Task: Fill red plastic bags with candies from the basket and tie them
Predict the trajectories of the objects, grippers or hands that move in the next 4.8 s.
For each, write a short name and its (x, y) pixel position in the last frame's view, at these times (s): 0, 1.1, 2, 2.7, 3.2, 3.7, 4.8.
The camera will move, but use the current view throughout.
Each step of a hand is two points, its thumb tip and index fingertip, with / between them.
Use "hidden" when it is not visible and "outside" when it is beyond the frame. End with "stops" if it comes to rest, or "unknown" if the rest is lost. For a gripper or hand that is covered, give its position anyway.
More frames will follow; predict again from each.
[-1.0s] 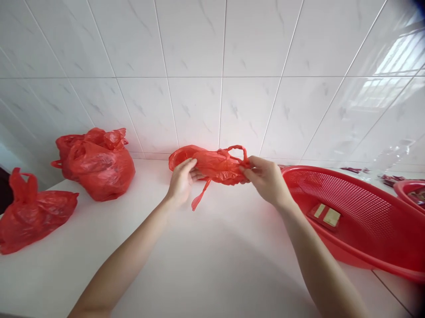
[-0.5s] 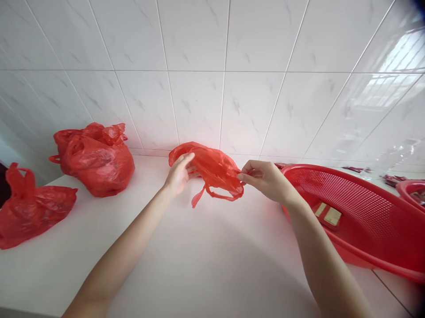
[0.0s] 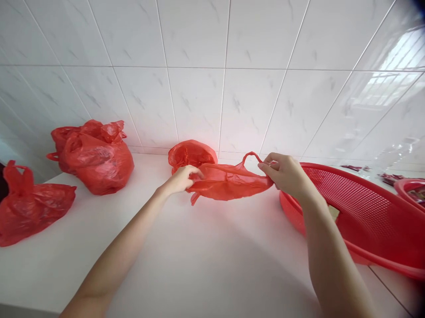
red plastic bag: (229, 182) (222, 202) (222, 199) (225, 204) (224, 208) (222, 206) (224, 211)
left hand: (192, 184)/(204, 178) (210, 206)/(222, 187) (200, 201)/(203, 193) (191, 212)/(211, 193) (213, 198)/(222, 198) unknown
right hand: (260, 165)/(264, 171) (237, 212)/(236, 222) (240, 209)/(242, 207) (245, 208)/(236, 206) (247, 214)/(242, 211) (240, 215)/(226, 201) (245, 214)/(235, 201)

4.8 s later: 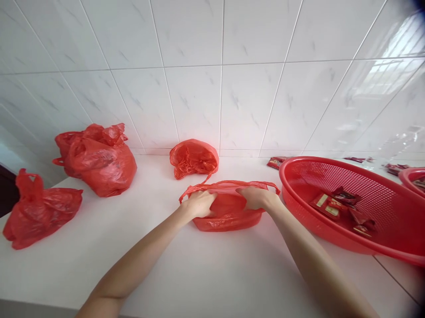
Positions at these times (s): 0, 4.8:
red plastic bag: (227, 208) (219, 219)
right hand: (248, 210)/(238, 197) (312, 196)/(317, 192)

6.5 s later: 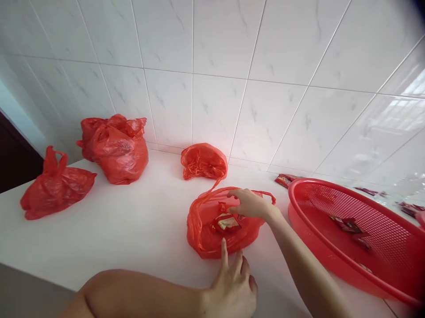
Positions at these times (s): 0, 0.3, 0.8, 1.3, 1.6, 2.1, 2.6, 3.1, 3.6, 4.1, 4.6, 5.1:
red plastic bag: (219, 225) (219, 225) (216, 219) (224, 226) (224, 225) (223, 223) (226, 215) (230, 211) (232, 206) (229, 205) (233, 195) (228, 209)
handful of wrapped candies: (226, 222) (226, 222) (226, 217) (235, 207) (231, 211) (237, 205) (242, 210) (242, 210) (242, 210) (242, 210) hidden hidden
left hand: (255, 299)/(247, 277) (256, 303)/(246, 281) (236, 261)/(223, 248) (232, 214)/(228, 212) (229, 193)/(221, 206) (231, 202)/(218, 204) (212, 223)/(208, 231) (212, 226)/(210, 220) (208, 210)/(219, 197) (212, 179)/(208, 156) (203, 148)/(203, 142) (269, 173)/(268, 157)
right hand: (228, 209)/(228, 198) (224, 214)/(228, 205) (233, 219)/(234, 218) (240, 216)/(239, 212) (239, 218)/(237, 210) (244, 208)/(248, 205) (249, 220)/(234, 207) (255, 224)/(239, 201) (271, 216)/(257, 185) (279, 206)/(273, 173) (308, 159)/(308, 157) (277, 183)/(270, 155)

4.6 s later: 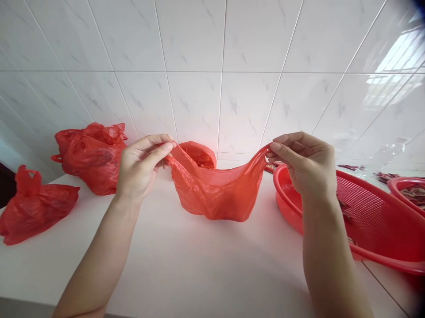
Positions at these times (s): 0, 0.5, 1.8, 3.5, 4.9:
red plastic bag: (216, 190) (210, 202) (222, 192) (221, 191) (213, 195)
left hand: (173, 147)/(173, 141) (238, 164)/(238, 148) (195, 180)/(202, 141) unknown
right hand: (274, 145)/(275, 144) (240, 172)/(233, 146) (249, 144)/(248, 156) (234, 155)/(238, 168) (221, 175)/(223, 166)

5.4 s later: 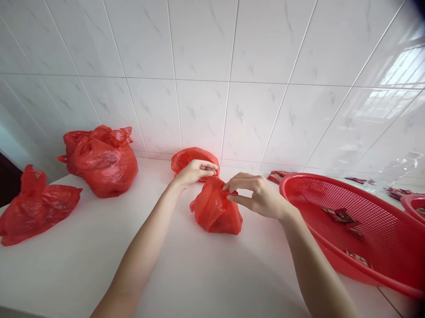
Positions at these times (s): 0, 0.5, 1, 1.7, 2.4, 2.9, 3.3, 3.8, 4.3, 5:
red plastic bag: (216, 208) (212, 201) (232, 217) (223, 210) (225, 215) (190, 202) (120, 214) (45, 228) stops
left hand: (217, 174)/(218, 169) (213, 167)/(214, 162) (239, 178)/(238, 179) (225, 163)/(223, 161) (226, 165)/(223, 162) (165, 162)/(161, 155) unknown
right hand: (231, 197)/(229, 200) (231, 192)/(230, 195) (229, 185)/(230, 171) (216, 191)/(222, 198) (213, 193)/(223, 200) (219, 194)/(215, 175) (244, 178)/(238, 169) (243, 184)/(237, 177) (239, 189)/(232, 183) (220, 190)/(233, 154)

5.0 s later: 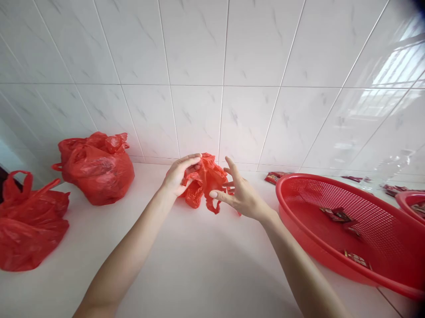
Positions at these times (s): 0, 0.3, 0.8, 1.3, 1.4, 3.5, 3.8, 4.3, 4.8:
red plastic bag: (210, 180) (220, 185) (241, 201) (233, 199) (230, 197) (216, 206) (217, 212) (220, 218) (227, 221)
left hand: (200, 159)/(200, 157) (206, 164)/(205, 162) (231, 194)/(233, 191) (216, 199)/(221, 193) (209, 197)/(217, 187) (208, 216)/(212, 218) (191, 221)/(198, 216) (191, 226)/(206, 220) unknown
right hand: (214, 194)/(227, 157) (238, 183)/(232, 164) (238, 186)/(231, 175) (241, 196)/(226, 183) (243, 197)/(228, 193) (240, 221)/(232, 225) (241, 231)/(238, 227) (241, 219)/(234, 218) (248, 231)/(242, 223)

